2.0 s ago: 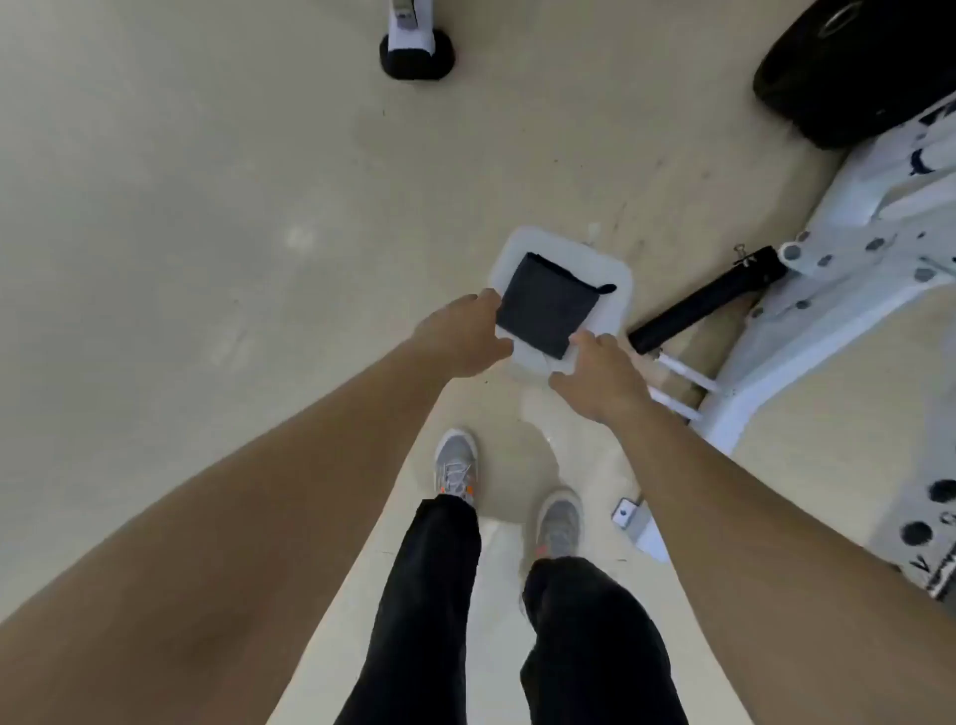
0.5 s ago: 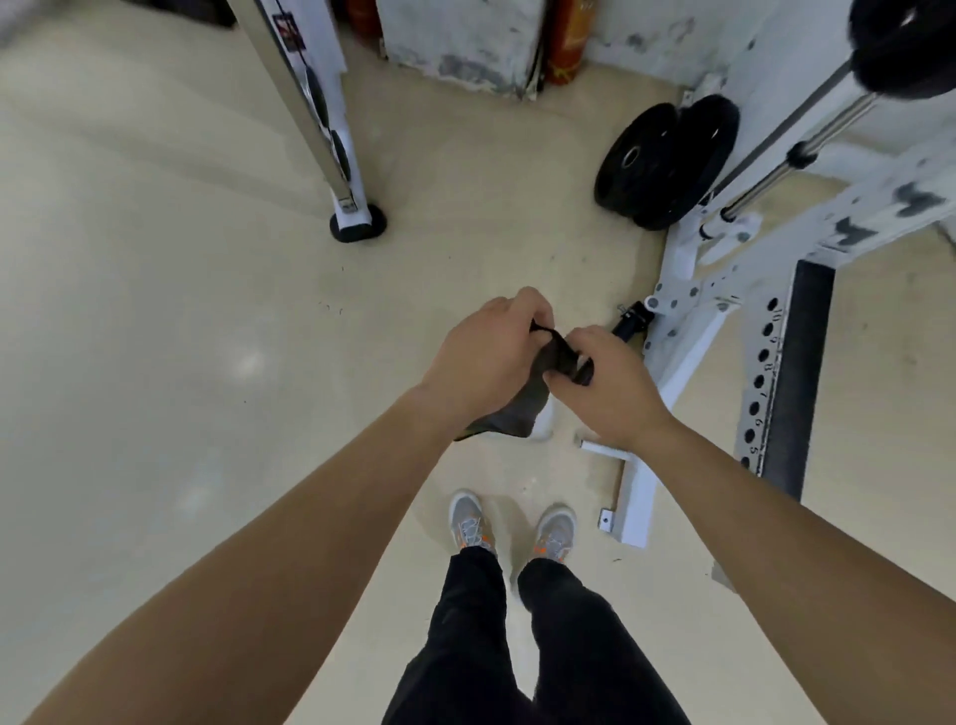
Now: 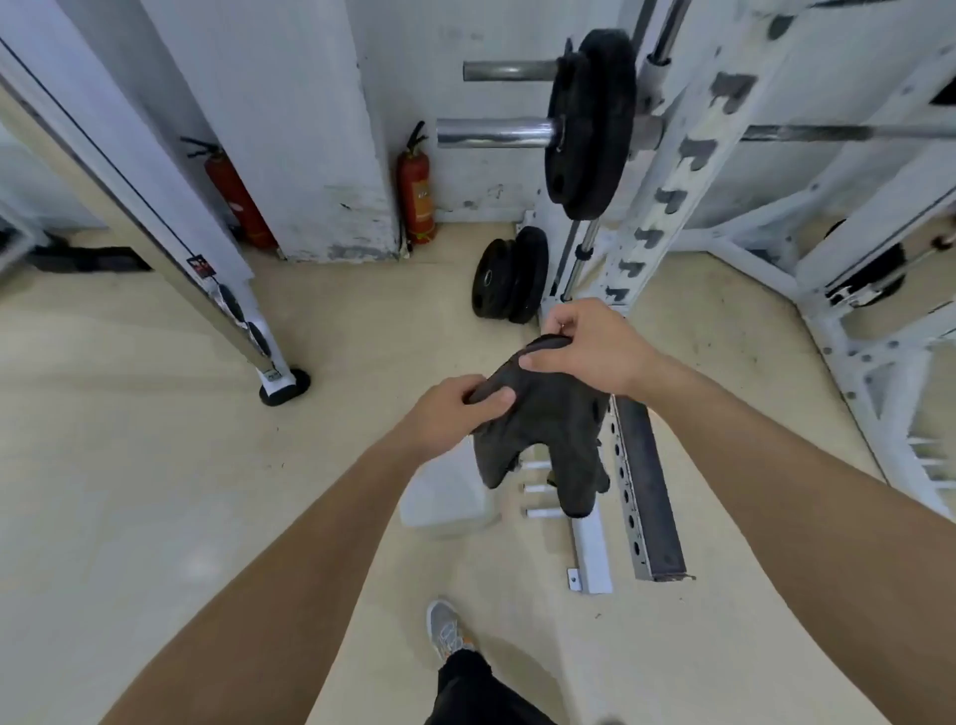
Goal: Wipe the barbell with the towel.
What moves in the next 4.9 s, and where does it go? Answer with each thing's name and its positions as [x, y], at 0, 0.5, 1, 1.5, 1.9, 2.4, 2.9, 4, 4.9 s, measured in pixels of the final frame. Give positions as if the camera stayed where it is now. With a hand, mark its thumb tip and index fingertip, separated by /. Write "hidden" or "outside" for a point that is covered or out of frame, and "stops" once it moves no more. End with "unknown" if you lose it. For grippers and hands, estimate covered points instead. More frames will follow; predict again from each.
gray and green towel: [547, 419] [938, 459] outside outside outside outside outside outside outside
left hand: [512, 394]/[494, 414] [906, 326]/[955, 342] outside outside outside outside outside outside outside
right hand: [521, 363]/[563, 358] outside outside outside outside outside outside outside outside

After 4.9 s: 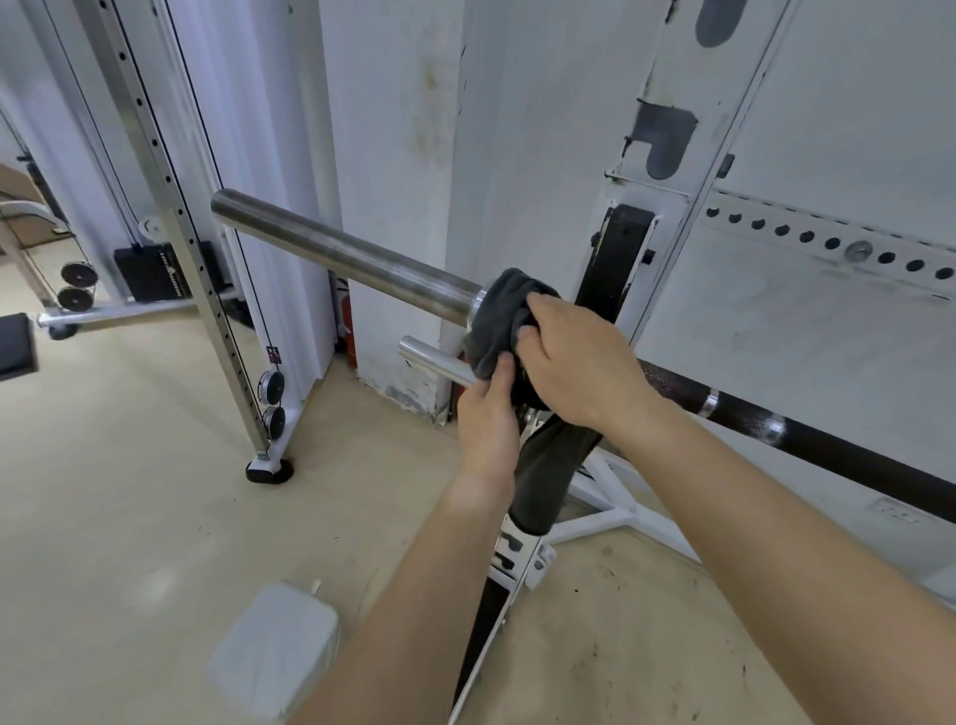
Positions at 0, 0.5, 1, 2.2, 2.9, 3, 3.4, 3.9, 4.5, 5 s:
gray and green towel: [530, 381] [541, 366] [558, 361] [543, 321] [581, 394] [605, 407] [665, 463] [738, 517] [918, 557] [882, 583]
left hand: [509, 356]/[528, 361] [525, 334]/[542, 350] [533, 273]/[535, 283] [475, 335]/[488, 284] [547, 313]/[547, 317] [596, 325]/[567, 344] [688, 412]/[657, 374] [794, 380]/[769, 362] [946, 458]/[908, 491] [942, 447]/[864, 460]
right hand: [513, 322]/[523, 321] [540, 334]/[552, 334] [571, 356]/[591, 319] [583, 246]/[572, 220] [616, 343]/[618, 362] [685, 373]/[687, 389] [724, 373]/[720, 354] [794, 441]/[806, 373] outside [893, 512]/[914, 487]

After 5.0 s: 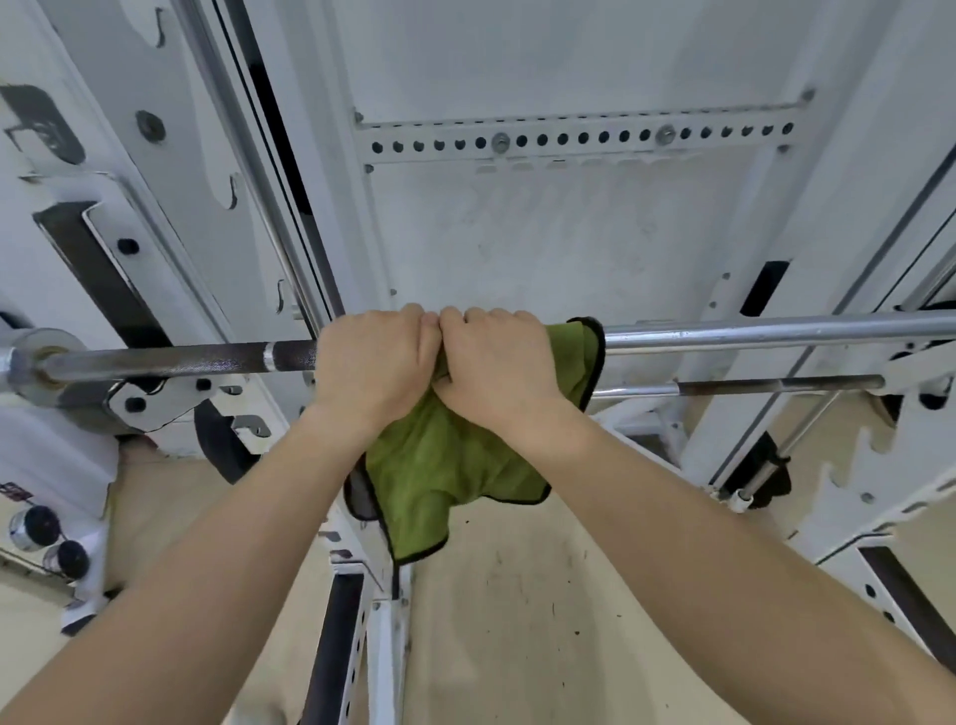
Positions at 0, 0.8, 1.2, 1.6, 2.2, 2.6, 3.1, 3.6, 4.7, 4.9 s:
gray and green towel: [456, 433] [754, 405] [586, 406] [790, 399] [814, 395] [953, 388] [902, 379] [675, 396] outside outside
left hand: [429, 313]/[408, 345] [754, 342]/[711, 325] [567, 348]/[547, 330] [789, 352]/[755, 317] [817, 342]/[785, 313] [955, 322]/[930, 308] [861, 334]/[862, 315] [665, 350]/[645, 333] outside outside
right hand: [453, 372]/[462, 346] [744, 350]/[765, 337] [578, 357]/[598, 337] [798, 347]/[819, 319] [811, 342]/[827, 320] outside [890, 333]/[920, 323] [698, 344]/[694, 329] outside outside

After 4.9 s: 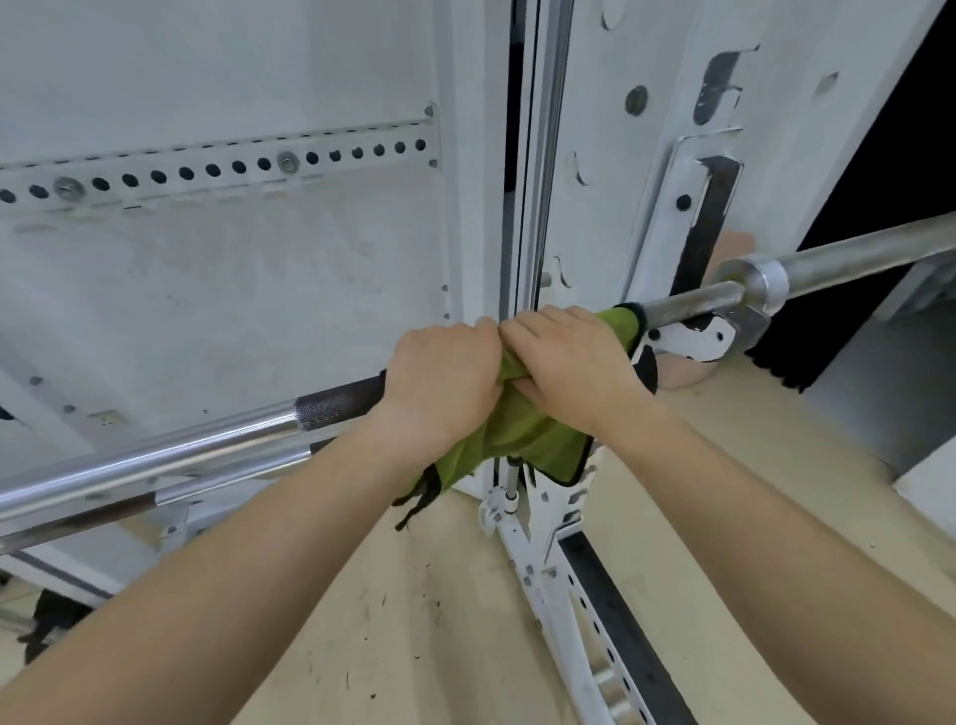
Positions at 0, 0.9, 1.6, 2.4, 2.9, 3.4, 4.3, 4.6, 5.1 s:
gray and green towel: [515, 411] [577, 383] [785, 374] [783, 259] [712, 298] [708, 300] [908, 268] [945, 292] outside
left hand: [493, 355]/[478, 346] [548, 356]/[555, 331] [843, 378]/[894, 354] [662, 318]/[646, 278] [618, 327]/[610, 336] [594, 343]/[622, 331] [917, 214]/[880, 237] [894, 176]/[892, 210] outside
right hand: [524, 374]/[518, 345] [610, 342]/[600, 310] [815, 402]/[770, 392] [823, 234]/[815, 180] [733, 286]/[726, 275] [711, 283]/[721, 276] [920, 219]/[912, 192] outside/[955, 235] outside

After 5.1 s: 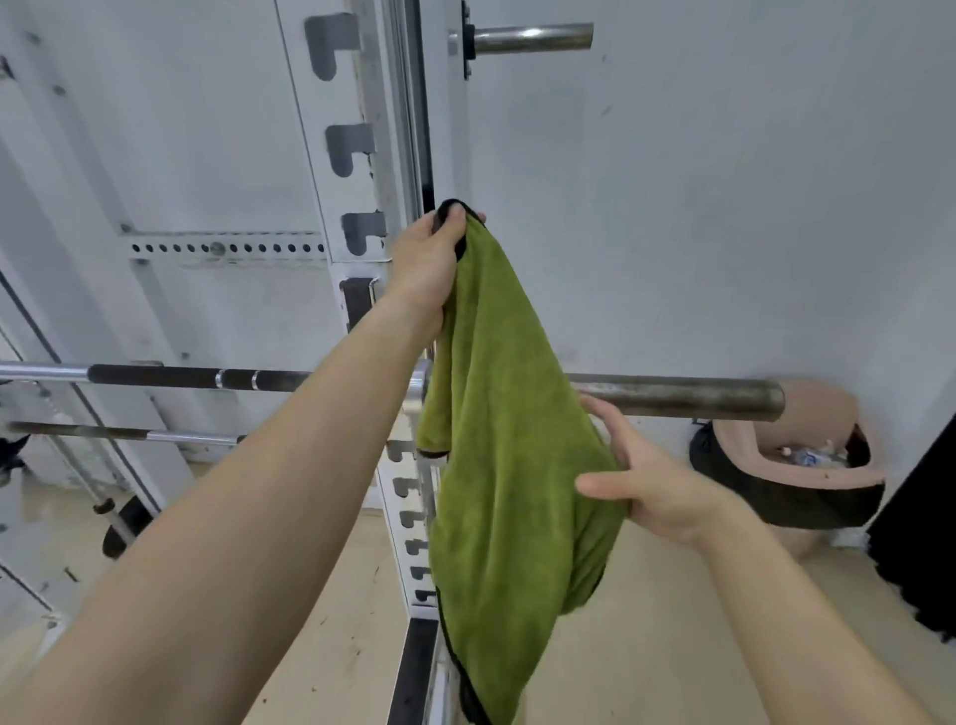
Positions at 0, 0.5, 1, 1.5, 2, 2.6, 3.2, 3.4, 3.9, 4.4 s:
gray and green towel: [511, 456] [580, 361] [603, 413] [654, 418] [610, 415] [650, 418] [596, 410] [581, 416] [669, 413] [703, 423]
left hand: [461, 212]/[485, 224] [449, 276]/[442, 253] [493, 364]/[488, 375] [592, 371]/[570, 392] [524, 353]/[501, 375] [597, 352]/[577, 381] [492, 358]/[477, 373] [546, 351]/[531, 370] [623, 379]/[600, 395] [654, 359]/[639, 366]
right hand: [571, 497]/[556, 414] [673, 311]/[684, 272] [534, 370]/[545, 387] [672, 360]/[687, 381] [578, 377]/[593, 389] [657, 377]/[678, 394] [540, 369]/[550, 390] [585, 386]/[597, 385] [652, 352]/[648, 364] [724, 377]/[725, 388]

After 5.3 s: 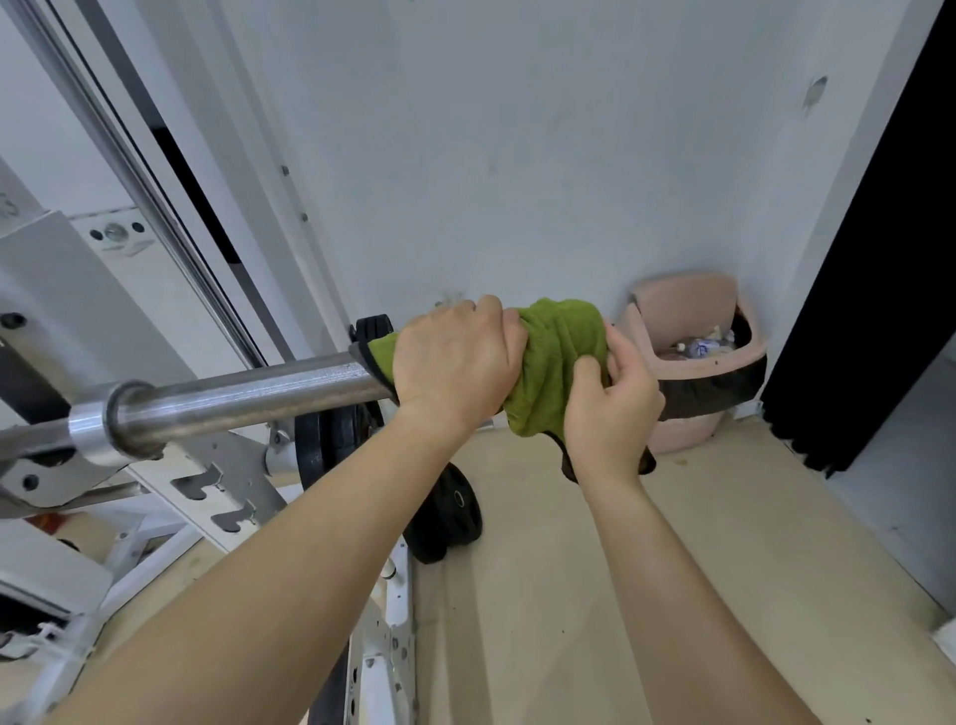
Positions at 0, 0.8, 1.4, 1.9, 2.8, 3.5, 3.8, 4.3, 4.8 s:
gray and green towel: [541, 366] [443, 383] [446, 390] [462, 382] [500, 381] outside hidden hidden hidden
left hand: [499, 306]/[481, 341] [219, 366]/[206, 394] [271, 377]/[278, 378] [358, 338]/[348, 362] [457, 331]/[428, 344] outside unknown
right hand: [588, 360]/[585, 319] [250, 385]/[269, 364] [326, 319]/[363, 354] [470, 327]/[505, 333] [517, 290]/[542, 326] outside outside unknown

